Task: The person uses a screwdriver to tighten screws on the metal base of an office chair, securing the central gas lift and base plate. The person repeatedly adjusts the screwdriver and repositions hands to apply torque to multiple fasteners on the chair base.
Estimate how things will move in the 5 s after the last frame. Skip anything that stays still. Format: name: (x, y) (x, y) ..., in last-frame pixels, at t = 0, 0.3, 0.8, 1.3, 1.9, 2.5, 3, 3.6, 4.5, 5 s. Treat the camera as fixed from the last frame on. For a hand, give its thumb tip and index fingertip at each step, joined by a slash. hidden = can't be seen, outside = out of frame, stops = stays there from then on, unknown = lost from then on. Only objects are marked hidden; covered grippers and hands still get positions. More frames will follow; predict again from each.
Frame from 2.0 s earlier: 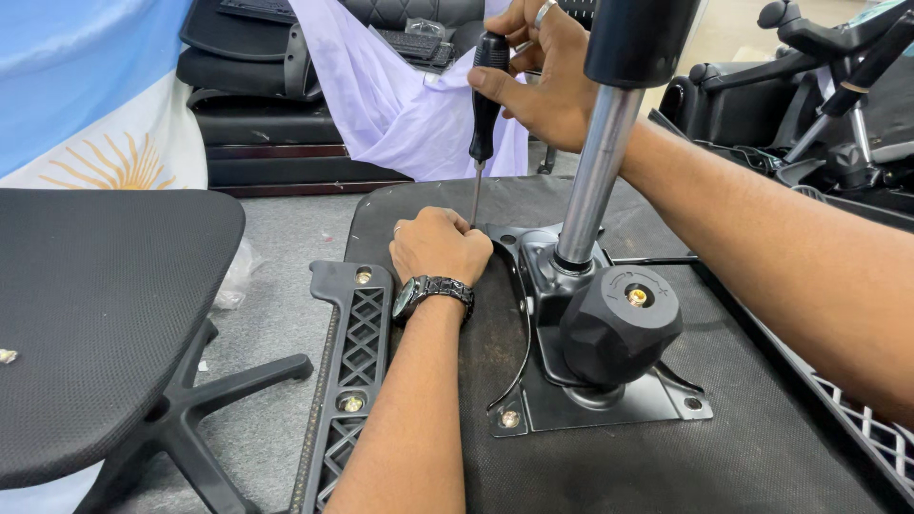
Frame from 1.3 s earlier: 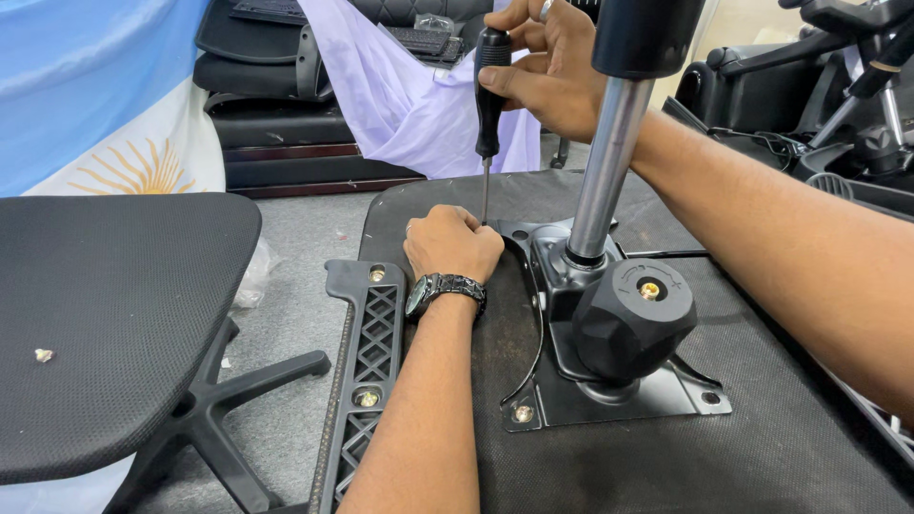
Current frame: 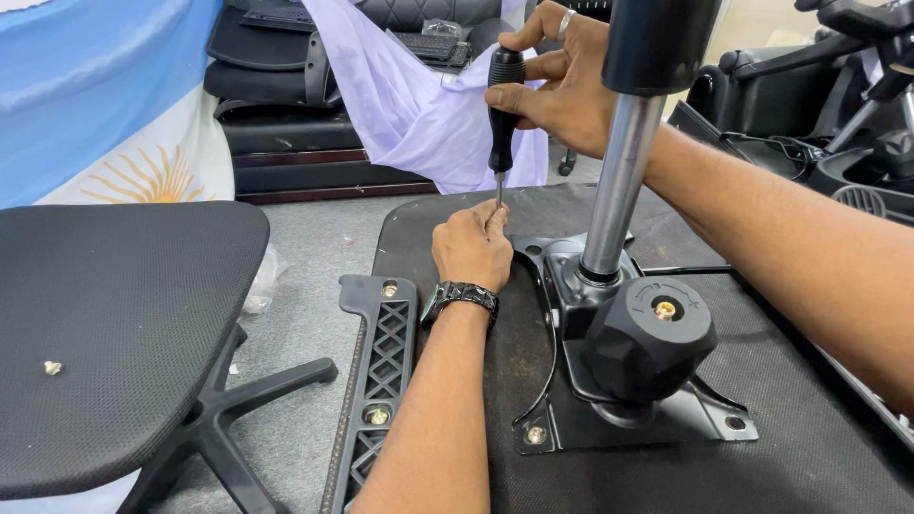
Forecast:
black-handled screwdriver: (501, 143) (505, 147) (767, 43) outside outside outside outside outside outside (841, 151)
brass-colored screw: hidden hidden hidden hidden hidden hidden outside outside outside (773, 153)
left hand: (501, 207)/(501, 202) (500, 209)/(496, 201) (519, 198)/(503, 202) (543, 210)/(527, 238) (539, 202)/(518, 235) (528, 211)/(516, 233) (522, 214)/(522, 235) (530, 204)/(522, 232) (527, 200)/(525, 238) (527, 199)/(527, 239)
right hand: (494, 97)/(511, 45) (503, 99)/(524, 49) (871, 49)/(839, 64) outside outside outside outside outside outside (796, 151)/(789, 162)

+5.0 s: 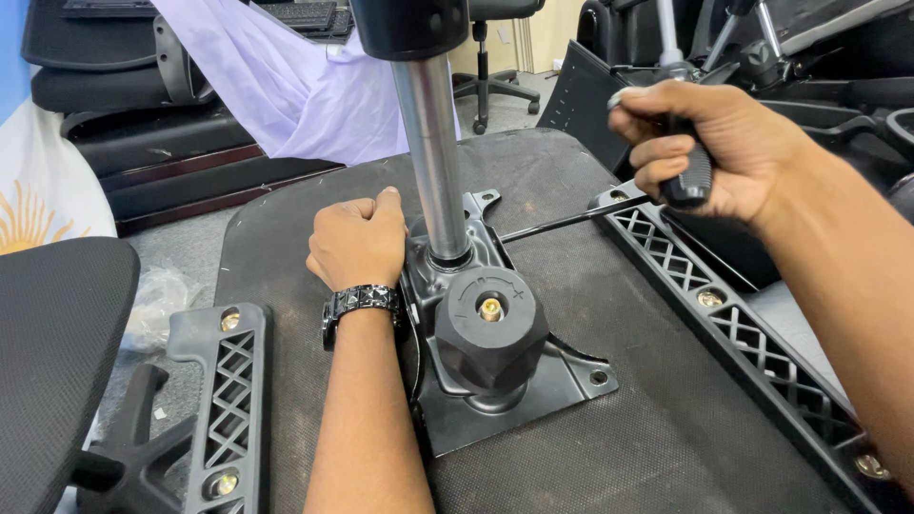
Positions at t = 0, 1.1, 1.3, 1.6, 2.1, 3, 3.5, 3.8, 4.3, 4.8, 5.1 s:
black-handled screwdriver: (677, 89) (493, 140) (495, 142) (486, 159) (490, 154) (489, 158) (484, 164) stops
brass-colored screw: (617, 100) (484, 196) (485, 195) (481, 197) hidden hidden hidden hidden hidden hidden hidden
left hand: (388, 189)/(399, 231) (389, 188)/(396, 238) (389, 186)/(401, 229) (391, 187)/(401, 230) (391, 187)/(403, 232) (391, 188)/(403, 231) (390, 190)/(399, 232) (416, 186)/(406, 223) (479, 203)/(474, 183) (482, 209)/(481, 194) (482, 213)/(473, 198)
right hand: (637, 95)/(634, 108) (485, 188)/(496, 182) (495, 190)/(505, 180) (490, 192)/(502, 178) (492, 193)/(495, 185) (487, 199)/(495, 188) (475, 195)/(510, 176) (475, 192)/(508, 175) (484, 192)/(507, 176) (485, 194)/(511, 182) (478, 187)/(514, 182)

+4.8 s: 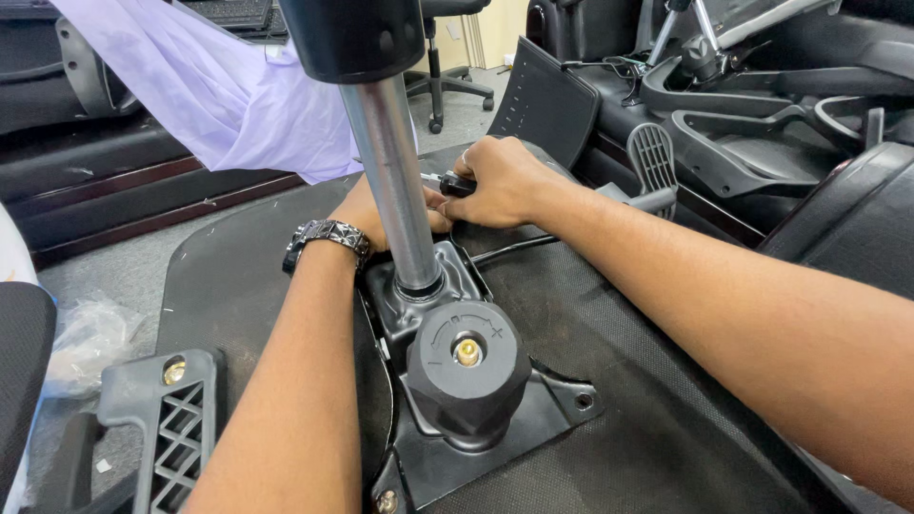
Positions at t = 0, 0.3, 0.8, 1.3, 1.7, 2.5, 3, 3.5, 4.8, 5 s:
black-handled screwdriver: (448, 183) (444, 182) (447, 181) (445, 184) (448, 183) (448, 192) (469, 153) (457, 139) (456, 87) (457, 88)
left hand: (444, 227)/(443, 210) (445, 231)/(435, 214) (448, 231)/(439, 213) (445, 234)/(440, 215) (443, 233)/(440, 212) (443, 239)/(440, 220) (443, 233)/(433, 204) (424, 153)/(414, 158) (450, 138)/(454, 131) (446, 133)/(457, 128)
right hand: (447, 211)/(474, 196) (439, 205)/(476, 195) (436, 205)/(481, 192) (438, 207)/(472, 194) (448, 211)/(477, 192) (441, 216)/(472, 200) (435, 146)/(459, 170) (533, 81)/(457, 108) (461, 130)/(456, 124) (446, 117)/(455, 86)

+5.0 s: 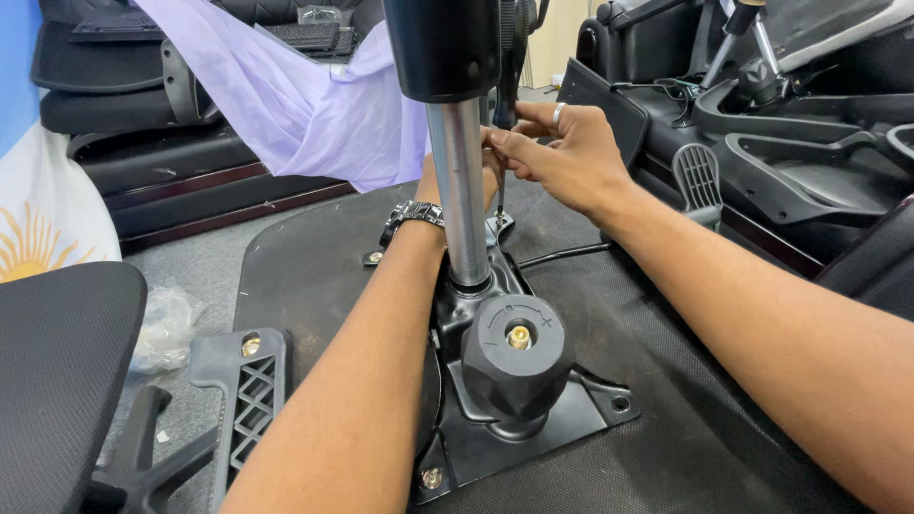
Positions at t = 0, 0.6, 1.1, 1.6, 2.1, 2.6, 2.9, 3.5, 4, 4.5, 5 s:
black-handled screwdriver: (506, 109) (506, 110) (499, 114) (492, 112) (491, 113) (505, 118) (506, 130) (515, 132) (516, 132) (516, 114) (505, 110)
left hand: (493, 147)/(503, 143) (505, 155)/(511, 164) (500, 227)/(488, 211) (500, 228)/(488, 214) (495, 230)/(488, 213) (495, 230)/(489, 209) (492, 230)/(487, 211) (494, 225)/(489, 208) (496, 225)/(490, 210) (490, 228)/(480, 222) (492, 233)/(486, 212)
right hand: (495, 134)/(504, 106) (499, 57)/(503, 23) (482, 62)/(503, 7) (490, 31)/outside (470, 35)/outside (502, 50)/(518, 22) (515, 57)/(526, 64) (534, 78)/(544, 78) (527, 83)/(547, 59) (523, 59)/(539, 54) (504, 56)/outside

